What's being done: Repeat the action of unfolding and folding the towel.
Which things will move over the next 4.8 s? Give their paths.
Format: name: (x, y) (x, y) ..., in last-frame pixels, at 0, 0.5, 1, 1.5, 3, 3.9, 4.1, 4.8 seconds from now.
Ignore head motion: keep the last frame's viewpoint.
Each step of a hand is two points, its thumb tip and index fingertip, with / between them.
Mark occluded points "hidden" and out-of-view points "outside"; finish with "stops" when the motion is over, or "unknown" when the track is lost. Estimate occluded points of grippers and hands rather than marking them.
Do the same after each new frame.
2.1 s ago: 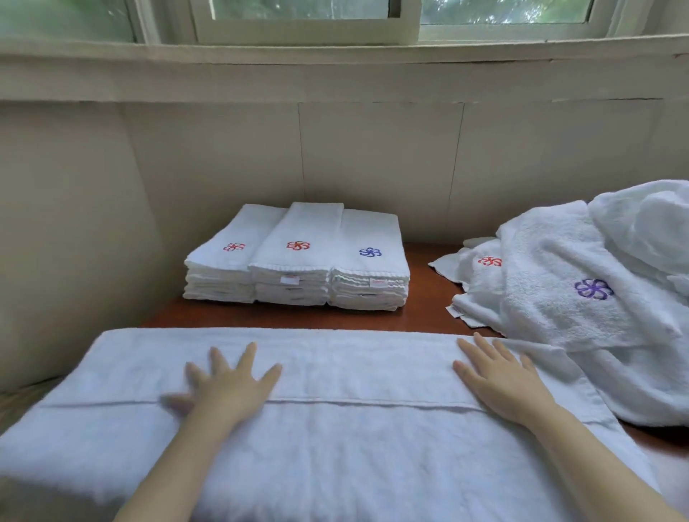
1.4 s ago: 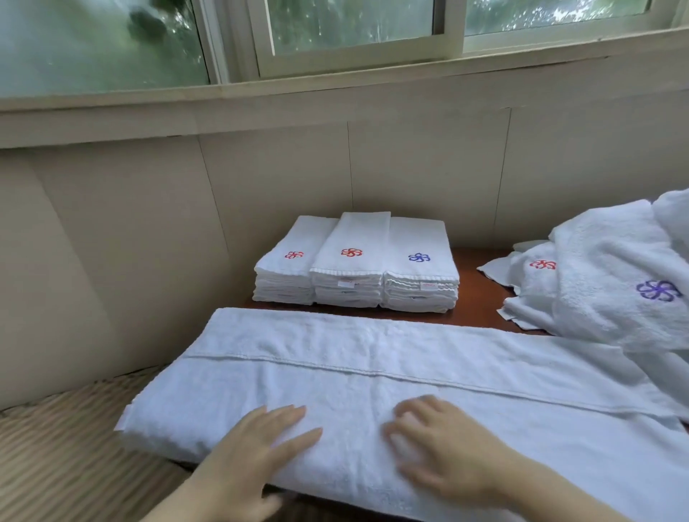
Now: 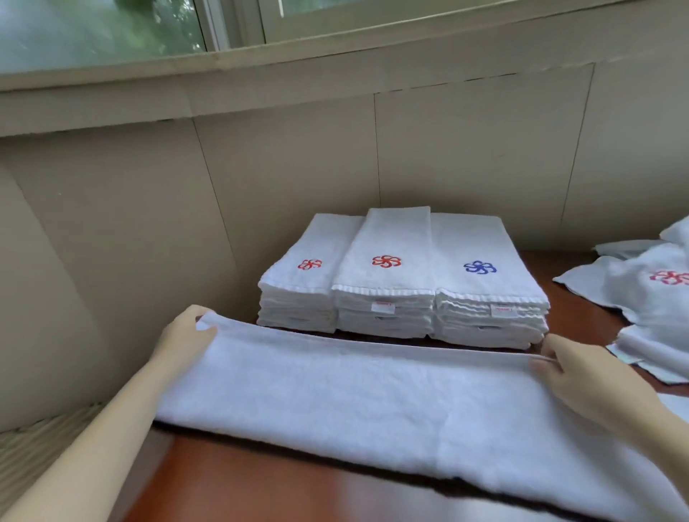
white towel with red flower: (441, 414) (438, 417) (445, 418) (445, 420) (554, 512) (525, 482) (551, 492) outside
left hand: (209, 330)/(218, 319) (208, 341)/(204, 349) (279, 336)/(283, 343) (308, 337)/(307, 345) (514, 424)/(509, 369) (321, 340)/(321, 319) (244, 354)/(220, 335) (624, 521)/(632, 434)
right hand: (526, 357)/(545, 371) (521, 362)/(561, 375) (547, 364)/(577, 385) (552, 368)/(576, 387) (631, 484)/(616, 478) (410, 459)/(406, 398) (414, 456)/(408, 402) outside/(645, 443)

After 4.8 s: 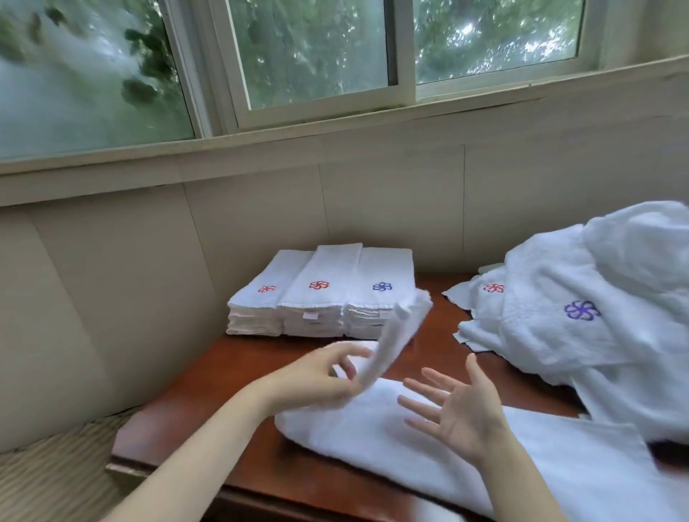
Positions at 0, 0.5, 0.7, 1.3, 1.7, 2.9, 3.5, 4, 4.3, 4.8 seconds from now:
white towel with red flower: (382, 425) (446, 433) (485, 453) (483, 453) (487, 455) (459, 449) (278, 274) (269, 279) (270, 278) (272, 268)
left hand: (361, 386)/(378, 356) (359, 388)/(362, 360) (390, 410)/(389, 378) (369, 406)/(362, 393) (378, 409)/(353, 381) (383, 416)/(393, 385) (241, 267)/(272, 271) (244, 291)/(243, 295) (234, 277)/(239, 277) (248, 288)/(251, 283)
right hand: (462, 350)/(416, 372) (525, 419)/(504, 402) (633, 464)/(617, 458) (646, 488)/(651, 475) (662, 486)/(680, 451) (443, 382)/(437, 366) (297, 226)/(299, 201) (297, 265)/(307, 261) (304, 256)/(311, 245) (305, 261)/(298, 247)

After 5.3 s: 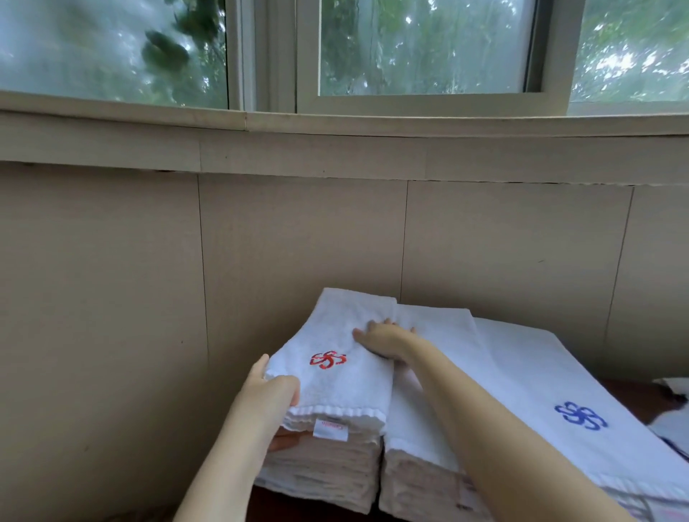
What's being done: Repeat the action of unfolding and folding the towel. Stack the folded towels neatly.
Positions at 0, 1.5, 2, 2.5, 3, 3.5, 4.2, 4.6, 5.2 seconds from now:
white towel with red flower: (336, 353) (326, 340) stops
left hand: (282, 401)/(270, 367) outside outside outside unknown
right hand: (356, 329)/(372, 323) outside unknown

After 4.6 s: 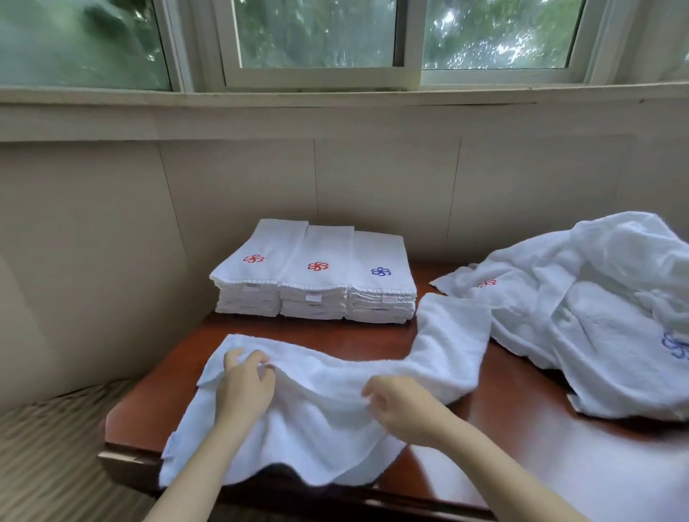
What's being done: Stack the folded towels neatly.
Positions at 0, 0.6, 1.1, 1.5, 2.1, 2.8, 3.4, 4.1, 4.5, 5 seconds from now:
white towel with purple flower: (339, 398) (315, 335) (369, 266) (404, 295) (386, 406) (349, 401) (355, 390) (371, 432) (398, 446) (464, 444)
left hand: (261, 364)/(268, 358) (193, 201)/(190, 201) (138, 90)/(133, 85) (198, 99)/(141, 49) (287, 342)/(273, 320) (193, 345)/(193, 327) (240, 310)/(249, 303) (206, 385)/(211, 368) (433, 383)/(427, 384) (477, 382)/(495, 386)
right hand: (369, 399)/(362, 390) (470, 271)/(458, 257) (645, 159)/(619, 157) outside (494, 351)/(497, 345) (448, 339)/(433, 314) (450, 333)/(440, 325) (451, 417)/(433, 391) (537, 415)/(524, 405) (642, 373)/(618, 361)

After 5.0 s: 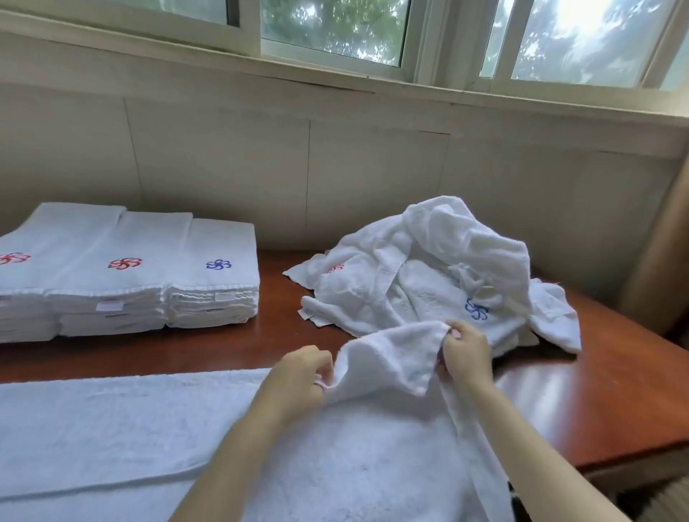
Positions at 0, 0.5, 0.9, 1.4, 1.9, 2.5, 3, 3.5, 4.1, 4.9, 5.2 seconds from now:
white towel with purple flower: (296, 452) (281, 455) (287, 455) (237, 459) (181, 448) (163, 479) (127, 462) (127, 462) (127, 462) (157, 384) (176, 379)
left hand: (310, 377)/(328, 378) (325, 400)/(324, 371) (323, 386)/(314, 356) (248, 446)/(241, 381) outside outside (39, 408)/(15, 383) outside outside outside outside
right hand: (451, 338)/(435, 329) (443, 362)/(447, 336) (447, 339)/(452, 329) (287, 387)/(296, 372) (253, 357)/(260, 339) (274, 368)/(268, 367) (203, 396)/(217, 361) (201, 370)/(213, 344) outside (227, 330)/(234, 338) (227, 329)/(241, 338)

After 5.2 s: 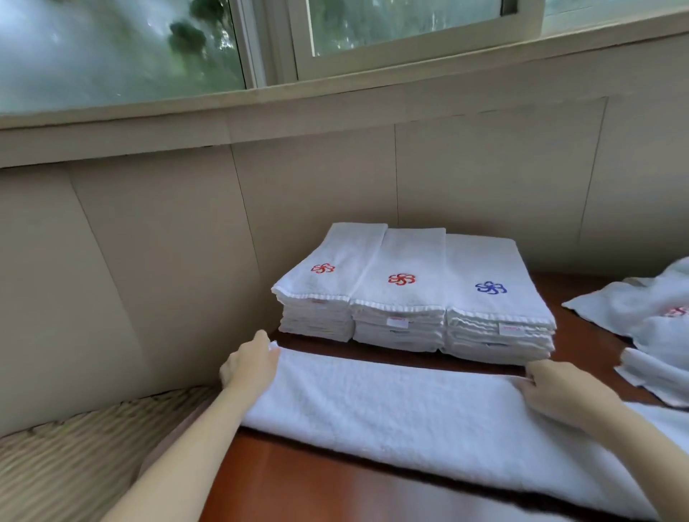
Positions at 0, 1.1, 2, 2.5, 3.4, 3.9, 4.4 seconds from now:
white towel with purple flower: (474, 428) outside outside outside outside outside outside
left hand: (272, 339)/(263, 350) (487, 432)/(479, 405) (463, 419)/(451, 385) (328, 397)/(299, 405) (588, 487)/(549, 417) (633, 495)/(548, 446) (525, 446)/(449, 405)
right hand: (509, 372)/(528, 388) outside (531, 483)/(540, 432) (531, 472)/(537, 417) outside outside outside

